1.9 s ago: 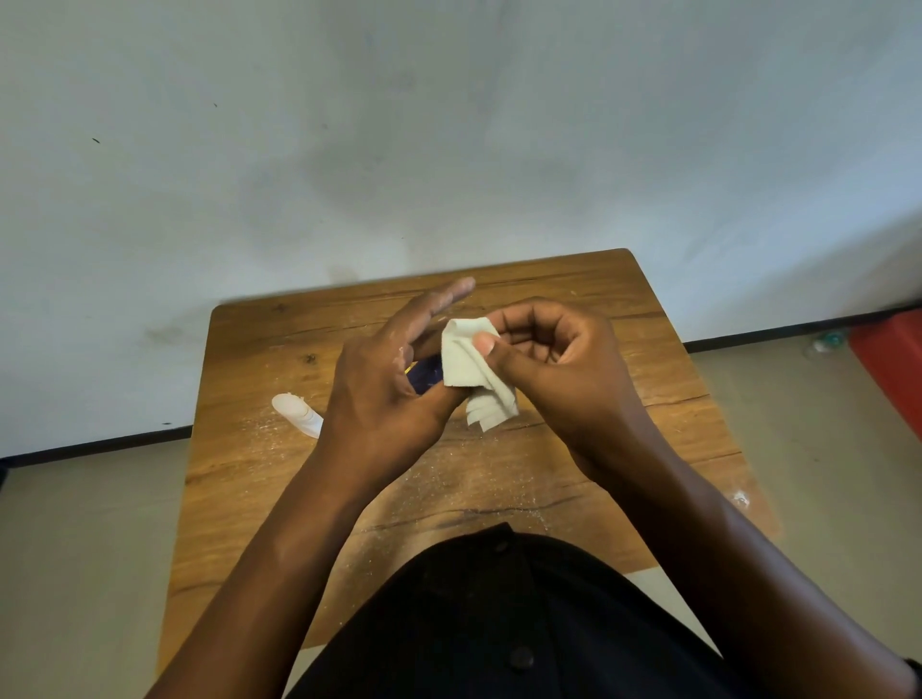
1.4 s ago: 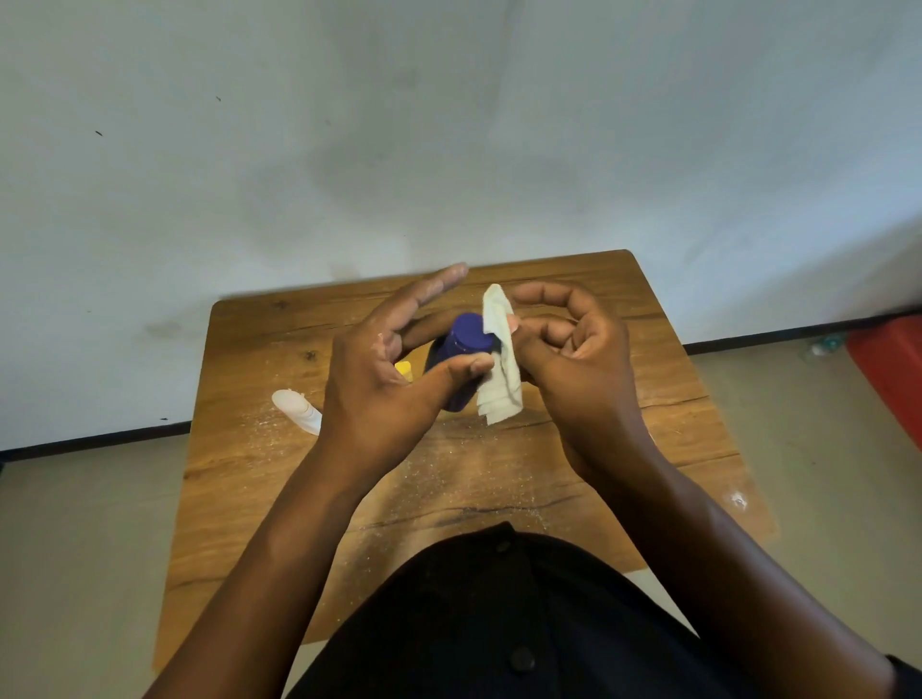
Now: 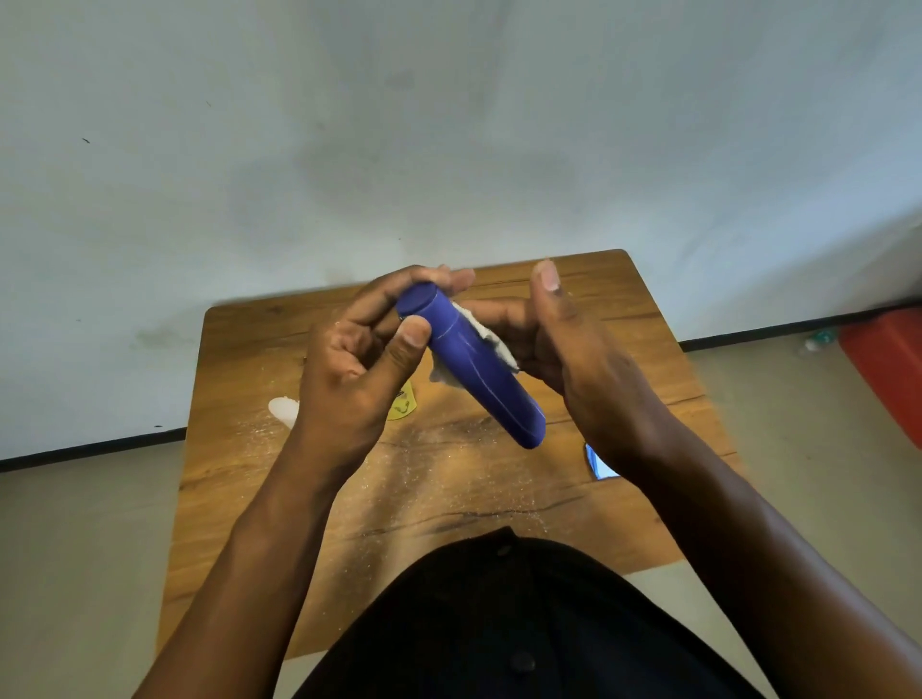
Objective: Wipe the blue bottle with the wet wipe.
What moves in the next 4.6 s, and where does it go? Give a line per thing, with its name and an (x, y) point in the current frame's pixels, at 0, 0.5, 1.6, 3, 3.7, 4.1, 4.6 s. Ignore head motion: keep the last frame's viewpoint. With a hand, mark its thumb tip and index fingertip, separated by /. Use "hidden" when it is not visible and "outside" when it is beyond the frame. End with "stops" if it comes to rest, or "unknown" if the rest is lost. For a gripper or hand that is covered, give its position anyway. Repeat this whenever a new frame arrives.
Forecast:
plain blue bottle: (474, 366) (444, 352) (425, 307) (421, 338) (448, 341) (461, 324) (464, 324)
white wet wipe: (481, 340) (464, 343) (450, 324) (457, 337) (530, 385) (568, 316) (558, 314)
left hand: (414, 313)/(434, 272) (406, 313)/(407, 278) (424, 313)/(419, 270) (352, 299)/(361, 288) (377, 336)/(375, 296) (391, 338)/(384, 314) (395, 335)/(387, 314)
right hand: (542, 270)/(446, 317) (488, 346)/(453, 334) (473, 317)/(470, 290) (464, 384)/(459, 314) (545, 343)/(527, 317) (582, 297)/(574, 280) (578, 315)/(563, 280)

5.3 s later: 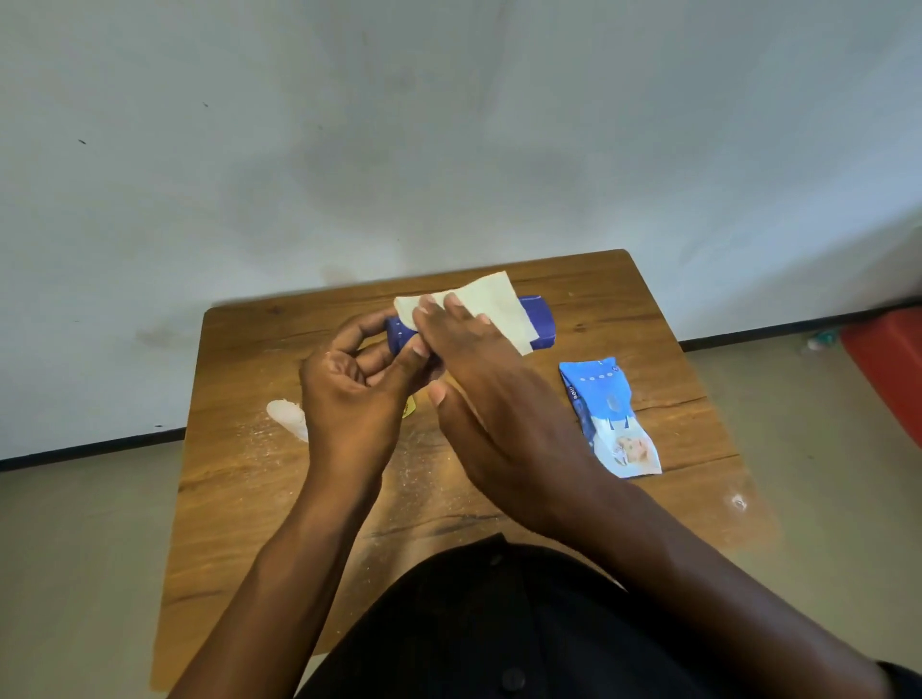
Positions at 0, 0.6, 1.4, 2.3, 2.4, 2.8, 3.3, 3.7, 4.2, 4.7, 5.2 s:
plain blue bottle: (473, 326) (453, 322) (453, 292) (436, 298) (448, 293) (451, 309) (450, 302) (479, 290) (439, 363) (460, 338) (439, 345)
white wet wipe: (475, 306) (530, 290) (465, 295) (498, 269) (463, 293) (509, 263) (513, 249) (457, 308) (457, 357) (499, 334) (466, 345)
left hand: (426, 339)/(402, 306) (420, 345)/(400, 300) (402, 327)/(380, 296) (381, 304)/(384, 321) (386, 301)/(393, 321) (394, 308)/(417, 325) (391, 308)/(417, 335) (401, 308)/(422, 351) (429, 321)/(422, 367) (415, 332)/(396, 311) (431, 334)/(415, 321)
right hand: (441, 385)/(429, 310) (482, 331)/(484, 273) (406, 401)/(423, 301) (465, 348)/(488, 263) (418, 400)/(434, 303) (466, 344)/(490, 256) (476, 325)/(494, 244) (497, 392)/(426, 315) (471, 362)/(459, 308) (513, 356)/(510, 305) (470, 370)/(478, 313)

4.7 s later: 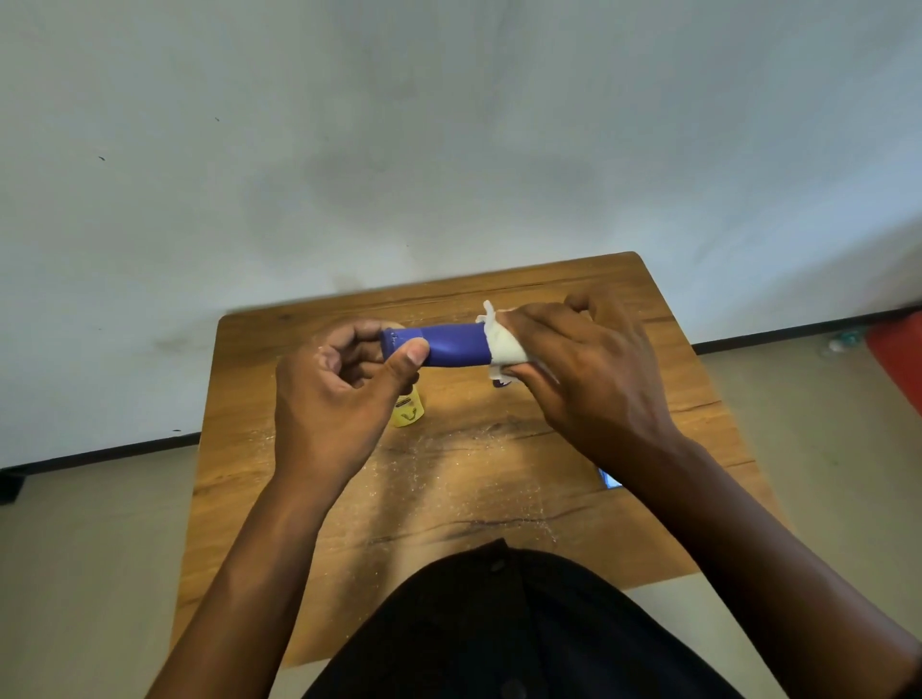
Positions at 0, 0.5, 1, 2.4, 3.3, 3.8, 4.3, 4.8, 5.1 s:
plain blue bottle: (461, 344) (441, 352) (444, 352) (443, 380) (474, 358) (500, 400) (468, 405) (451, 432) (462, 442)
white wet wipe: (503, 340) (469, 352) (476, 357) (487, 401) (517, 358) (516, 298) (514, 357) (507, 369) (501, 355)
left hand: (416, 340)/(398, 318) (432, 341)/(417, 328) (438, 333)/(424, 325) (388, 312)/(389, 351) (470, 363)/(482, 337) (497, 398)/(511, 383) (467, 395)/(480, 382) (452, 404)/(491, 403) (471, 410)/(492, 409)
right hand: (516, 362)/(513, 311) (473, 377)/(480, 320) (473, 381)/(482, 321) (490, 374)/(473, 381) (521, 316)/(506, 340) (552, 249)/(500, 279) (546, 358)/(490, 309) (499, 381)/(496, 342) (498, 356)/(499, 368)

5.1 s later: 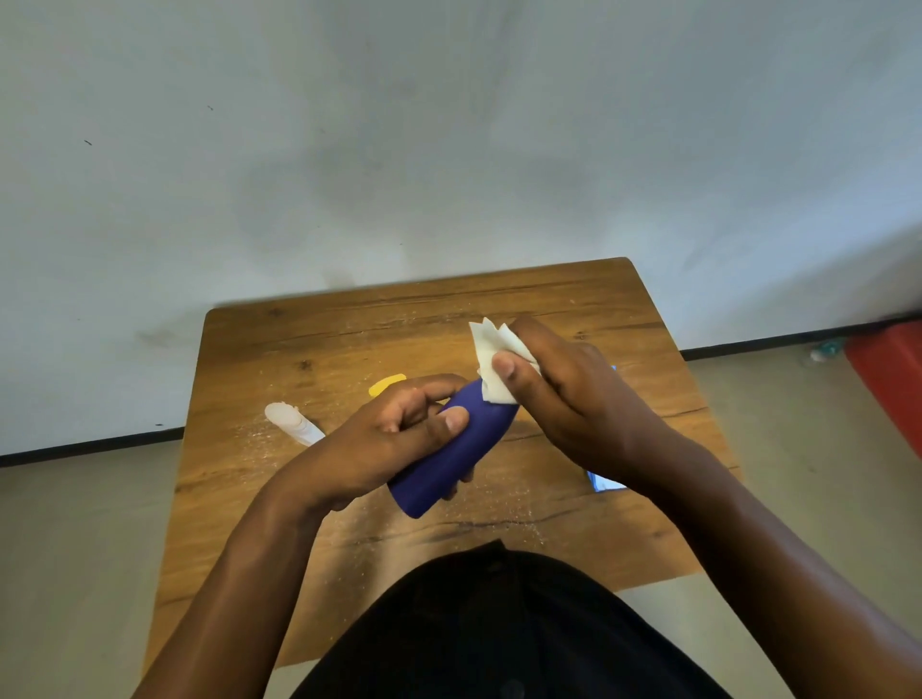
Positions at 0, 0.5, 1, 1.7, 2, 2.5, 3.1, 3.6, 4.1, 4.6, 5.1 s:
plain blue bottle: (457, 444) (479, 399) (420, 423) (449, 391) (475, 419) (462, 399) (445, 409) (448, 389) (463, 382) (465, 385) (463, 360)
white wet wipe: (498, 357) (516, 322) (483, 344) (559, 317) (520, 315) (494, 302) (482, 311) (487, 278) (496, 260) (522, 240) (523, 270)
left hand: (467, 413)/(488, 411) (477, 398)/(488, 383) (441, 388)/(473, 405) (431, 365)/(467, 374) (470, 385)/(507, 402) (453, 362)/(483, 364) (472, 413)/(527, 407) (451, 389)/(502, 378) (441, 326)/(468, 363) (451, 332)/(534, 394) (499, 366)/(466, 350)
right hand: (496, 358)/(496, 370) (510, 325)/(512, 365) (470, 350)/(462, 338) (581, 305)/(528, 289) (556, 301)/(506, 247) (513, 316)/(506, 278) (499, 338)/(463, 276) (488, 304)/(465, 277) (499, 285)/(489, 268) (515, 275)/(480, 258) (555, 257)/(509, 267)

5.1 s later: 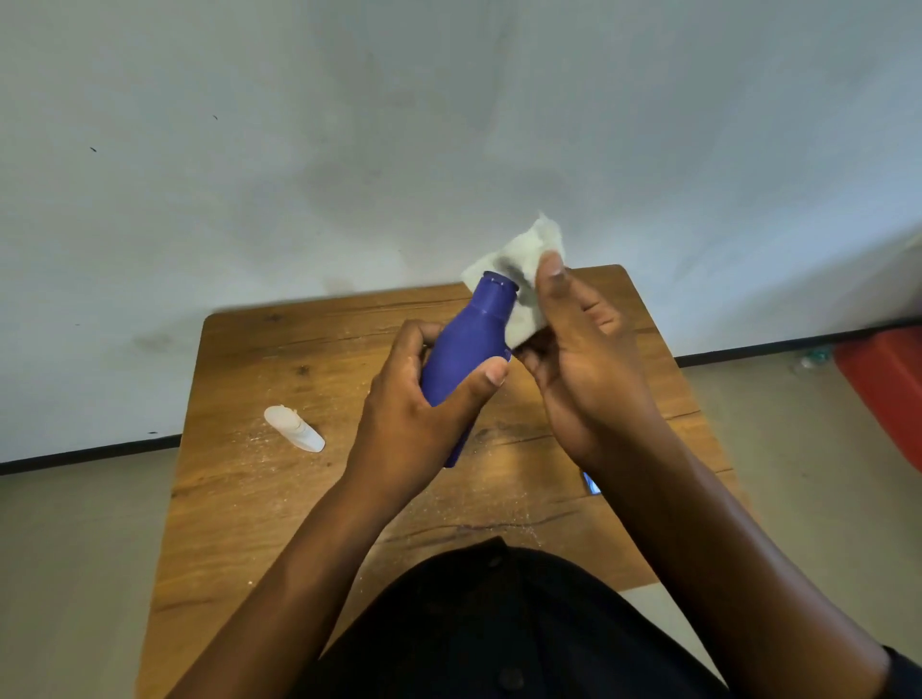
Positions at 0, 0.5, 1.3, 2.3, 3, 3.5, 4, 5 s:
plain blue bottle: (464, 357) (465, 395) (471, 412) (466, 420) stops
blue bottle with white label: (499, 370) (499, 370) (499, 370) (499, 370) (515, 346) (514, 344) (483, 336) (459, 307)
white wet wipe: (521, 271) (577, 362) (601, 419) (599, 426) (600, 416) (602, 341) (455, 343) (420, 343)
left hand: (499, 363)/(466, 349) (485, 391)/(455, 361) (475, 425)/(475, 400) (517, 356)/(492, 319) (523, 335)/(510, 330) (486, 343)/(471, 327) (460, 374)/(435, 330) (400, 339)/(399, 328)
right hand: (552, 258)/(507, 268) (618, 341)/(589, 338) (633, 397)/(610, 396) (617, 435)/(611, 409) (616, 409)/(605, 397) (593, 340)/(598, 333) (495, 357)/(466, 327) (448, 354)/(427, 330)

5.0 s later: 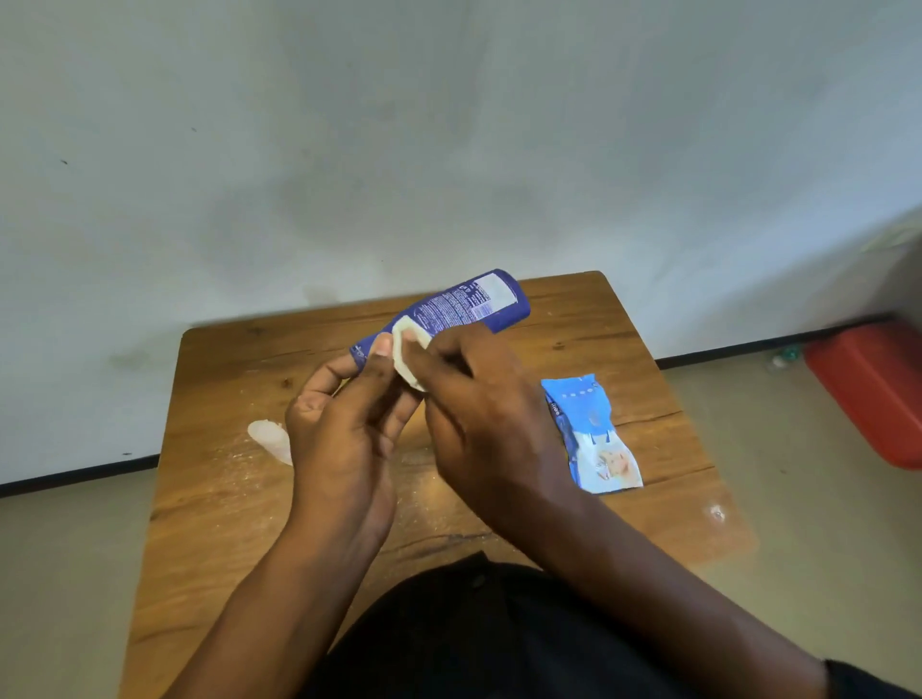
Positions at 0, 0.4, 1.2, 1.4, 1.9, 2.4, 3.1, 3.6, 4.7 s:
blue bottle with white label: (447, 314) (447, 323) (440, 359) (446, 358) (476, 370) (491, 381) (463, 385) (446, 380) (437, 314)
white wet wipe: (409, 350) (464, 317) (484, 317) (497, 320) (509, 332) (512, 341) (482, 341) (468, 342) (427, 359)
left hand: (390, 347)/(388, 337) (409, 354)/(394, 359) (427, 383)/(407, 338) (418, 392)/(414, 334) (438, 402)/(455, 343) (460, 382)/(480, 361) (443, 389)/(462, 346) (409, 396)/(439, 339) (397, 349)/(354, 304)
right hand: (438, 360)/(416, 338) (496, 342)/(470, 304) (507, 336)/(478, 291) (513, 335)/(484, 297) (535, 339)/(497, 322) (545, 349)/(510, 345) (513, 362)/(473, 362) (499, 357)/(449, 351) (468, 376)/(434, 334)

